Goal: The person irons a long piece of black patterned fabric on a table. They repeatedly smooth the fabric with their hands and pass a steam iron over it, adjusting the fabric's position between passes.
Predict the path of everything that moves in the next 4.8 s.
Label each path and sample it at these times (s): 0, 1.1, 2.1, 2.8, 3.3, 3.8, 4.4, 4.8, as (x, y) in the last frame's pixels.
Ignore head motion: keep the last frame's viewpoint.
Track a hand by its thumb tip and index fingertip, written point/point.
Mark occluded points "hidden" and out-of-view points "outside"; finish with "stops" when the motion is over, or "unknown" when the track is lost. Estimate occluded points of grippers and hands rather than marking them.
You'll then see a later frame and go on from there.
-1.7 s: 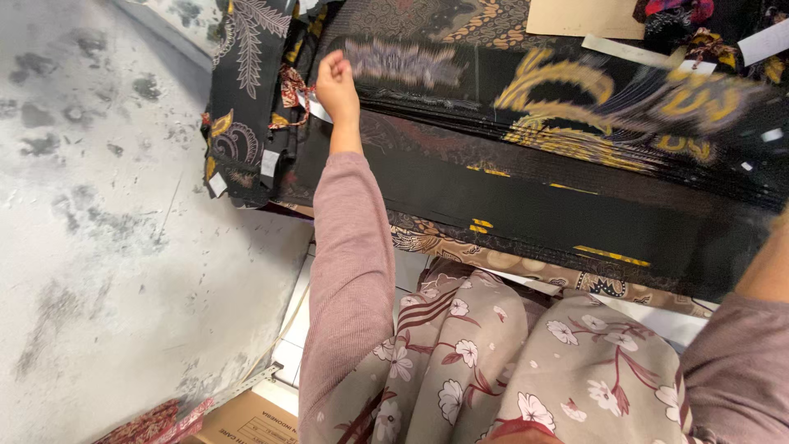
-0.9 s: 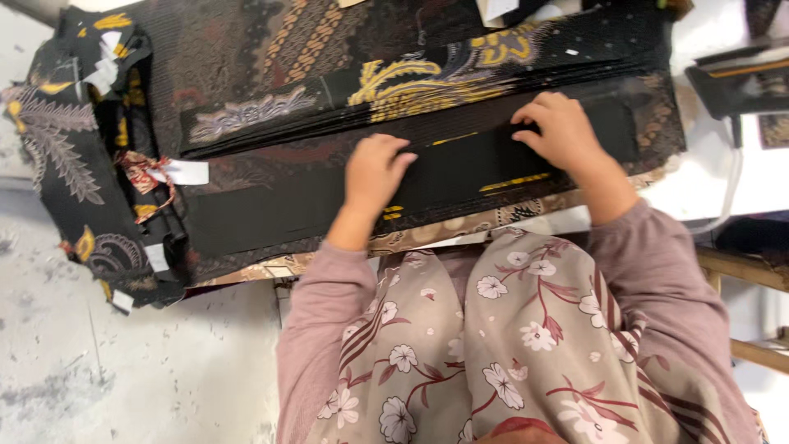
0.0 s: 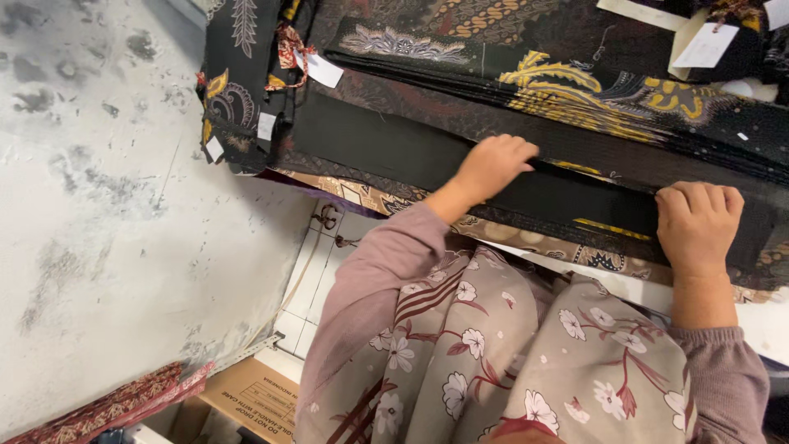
steam iron with grey handle: outside outside outside outside (726, 235) (713, 223) (687, 211) (624, 198)
long black fabric strip with small yellow marks: (524, 189) (549, 189) (532, 188) (524, 183) (535, 184) (534, 194) (532, 191) (541, 196)
left hand: (529, 171)/(530, 155) (516, 130)/(523, 111) (684, 224)/(761, 228) (685, 226)/(762, 227) (617, 180)/(639, 172) (584, 185)/(613, 171) (516, 163)/(534, 152) (516, 167)/(540, 153)
right hand: (670, 203)/(669, 206) outside outside outside (744, 208)/outside (702, 195)/(751, 203) (673, 202)/(731, 196) (613, 193)/(658, 177)

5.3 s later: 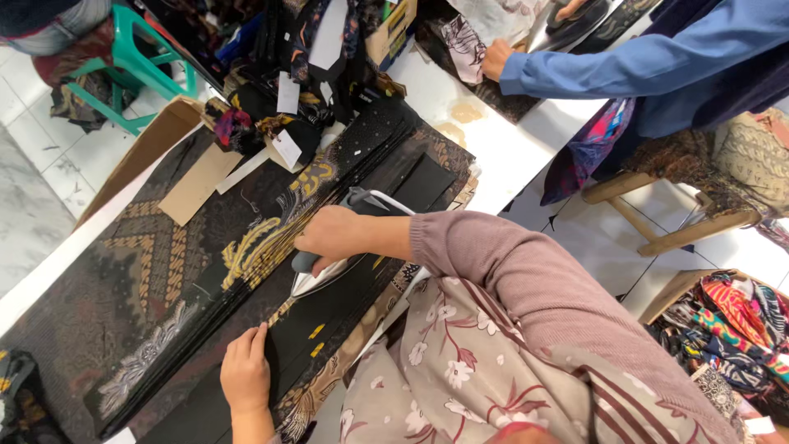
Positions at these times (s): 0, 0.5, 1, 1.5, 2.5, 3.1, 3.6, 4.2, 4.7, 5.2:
steam iron with grey handle: (339, 244) (315, 265) (295, 287) (286, 293) (244, 338) (194, 390) (161, 422) outside outside (302, 298)
long black fabric strip with small yellow marks: (302, 327) (306, 323) (282, 338) (277, 341) (289, 344) (278, 364) (260, 376) (242, 378) (242, 384) (311, 338)
left hand: (257, 347)/(263, 327) (245, 355)/(250, 334) (225, 379)/(226, 347) (211, 393)/(212, 367) (187, 418)/(180, 397) (169, 440)/(163, 430) outside outside outside outside
right hand: (320, 280)/(317, 248) (297, 301)/(289, 271) (282, 314)/(280, 289) (276, 321)/(276, 297) (247, 355)/(249, 326) (220, 384)/(221, 348) (188, 413)/(190, 373) outside/(145, 421) outside/(146, 430) (286, 323)/(287, 295)

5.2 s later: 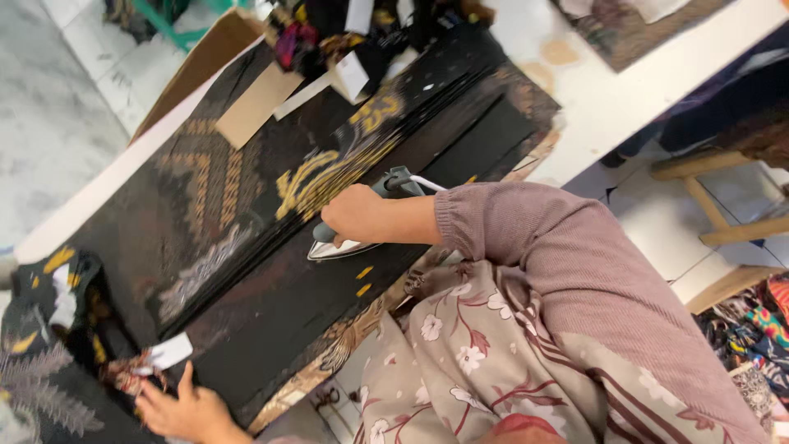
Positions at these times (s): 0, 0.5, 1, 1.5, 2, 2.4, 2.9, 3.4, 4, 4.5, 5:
steam iron with grey handle: (364, 222) (528, 24) (605, 41) stops
left hand: (186, 376)/(186, 361) (278, 314)/(283, 312) (363, 284)/(359, 280) (430, 241)/(423, 222) (432, 238)/(433, 212) (433, 242)/(436, 213) (437, 252)/(425, 222) (463, 284)/(495, 274) stops
right hand: (341, 248)/(343, 222) (514, 35)/(538, 18) (581, 89)/(614, 68) (439, 241)/(432, 236) (440, 236)/(434, 234) (443, 243)/(436, 240) (444, 257)/(438, 251) (451, 267)/(444, 268) (451, 272)/(451, 272) stops

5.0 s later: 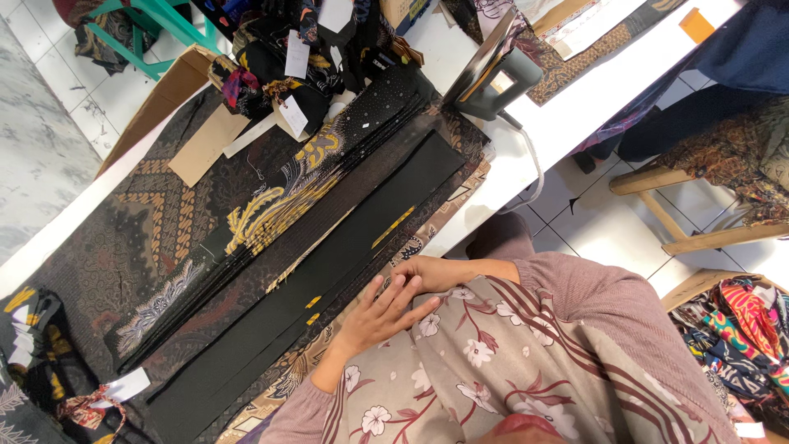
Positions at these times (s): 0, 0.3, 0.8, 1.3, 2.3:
long black fabric strip with small yellow marks: (313, 280) (313, 280) (313, 280) (249, 296) (223, 358)
left hand: (412, 306)/(437, 299) (410, 305)/(436, 299) (400, 306)/(418, 296) (292, 304)/(294, 295) (207, 355)/(200, 357)
right hand: (401, 299)/(403, 294) (404, 298)/(402, 294) (397, 299)/(382, 295) (396, 190)/(389, 186) (447, 164)/(449, 162)

